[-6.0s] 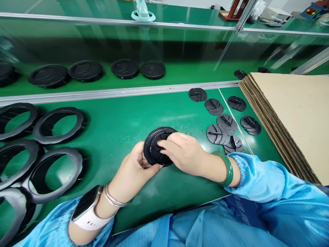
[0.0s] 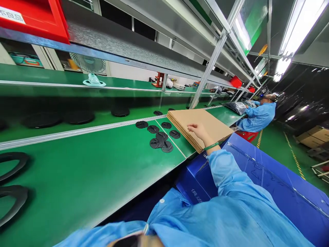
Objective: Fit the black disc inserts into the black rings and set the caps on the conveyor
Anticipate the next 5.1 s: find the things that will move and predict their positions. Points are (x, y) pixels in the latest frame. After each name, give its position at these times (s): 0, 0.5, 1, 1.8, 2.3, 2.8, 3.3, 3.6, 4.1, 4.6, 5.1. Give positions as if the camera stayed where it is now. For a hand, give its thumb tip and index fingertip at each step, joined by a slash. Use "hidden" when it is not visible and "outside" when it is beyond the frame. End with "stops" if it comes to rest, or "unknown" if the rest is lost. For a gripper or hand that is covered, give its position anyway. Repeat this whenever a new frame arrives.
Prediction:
black plastic ring: (8, 167) (8, 167) (8, 167) (8, 167) (8, 167) (60, 166) (100, 166) (112, 158) (118, 162) stops
black disc insert: (158, 113) (158, 113) (158, 113) (158, 113) (158, 113) (158, 113) (148, 114) (131, 132) (114, 153) stops

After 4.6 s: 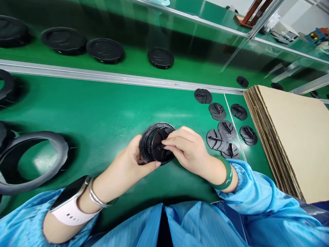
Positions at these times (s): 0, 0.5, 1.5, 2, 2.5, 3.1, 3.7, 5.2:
left hand: (161, 162)/(154, 139) (161, 161)/(153, 143) (158, 164)/(153, 147) (159, 164)/(155, 147) (160, 164)/(155, 146) (161, 164)/(156, 145) (158, 165)/(155, 143) (161, 162)/(156, 141)
right hand: (168, 145)/(162, 145) (171, 147)/(164, 146) (170, 151)/(168, 154) (170, 153)/(165, 152) (167, 149)/(164, 150) (168, 149)/(157, 142) (167, 151)/(157, 144) (165, 138)/(170, 137)

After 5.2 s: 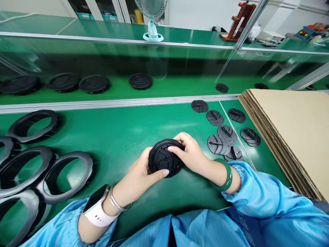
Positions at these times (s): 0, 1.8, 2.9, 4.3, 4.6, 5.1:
black plastic ring: (167, 158) (173, 135) (159, 81) (152, 87) stops
black disc insert: (166, 159) (174, 133) (159, 80) (152, 87) stops
black plastic ring: (66, 176) (115, 181) (157, 160) (157, 152) stops
black disc insert: (199, 106) (199, 106) hidden (157, 153) stops
left hand: (167, 169)/(162, 151) (92, 197)/(104, 189) (156, 176)/(155, 167) (161, 169)/(152, 155) (161, 170)/(152, 155) (160, 170)/(150, 159)
right hand: (169, 147)/(173, 146) (183, 127)/(177, 127) (169, 93)/(164, 84) (164, 156)/(158, 154) (164, 156)/(159, 156) (164, 156)/(157, 154)

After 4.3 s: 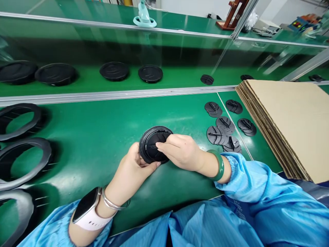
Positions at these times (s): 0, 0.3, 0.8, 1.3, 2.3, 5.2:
black disc insert: (157, 145) (157, 146) (159, 146) (157, 146) (159, 152) hidden
left hand: (162, 162)/(151, 148) (162, 162)/(151, 148) (160, 163)/(149, 153) (161, 162)/(150, 144) (156, 153)/(153, 146) unknown
right hand: (164, 149)/(158, 147) (164, 149)/(158, 149) (164, 148)/(156, 147) (165, 144)/(158, 133) (161, 141)/(169, 140) (171, 179)/(158, 170)

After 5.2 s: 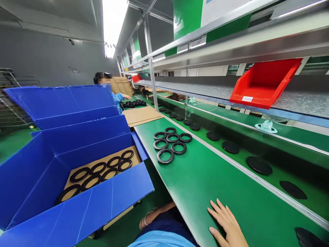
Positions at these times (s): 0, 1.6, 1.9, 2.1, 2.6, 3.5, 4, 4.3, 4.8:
black plastic ring: (186, 137) (186, 137) (186, 137) (186, 137) (186, 137) (218, 149) (223, 171) (230, 196) (223, 196)
black disc insert: (293, 189) (293, 189) (293, 189) (293, 189) (293, 189) (293, 189) (293, 189) (293, 189) (260, 163)
right hand: (209, 226)/(206, 208) (212, 224)/(207, 209) (212, 221)/(208, 209) (212, 217)/(209, 209) (215, 216)/(210, 209) (213, 215)/(210, 205) (283, 214)/(280, 210) (293, 226)/(292, 223) (270, 173)/(265, 167)

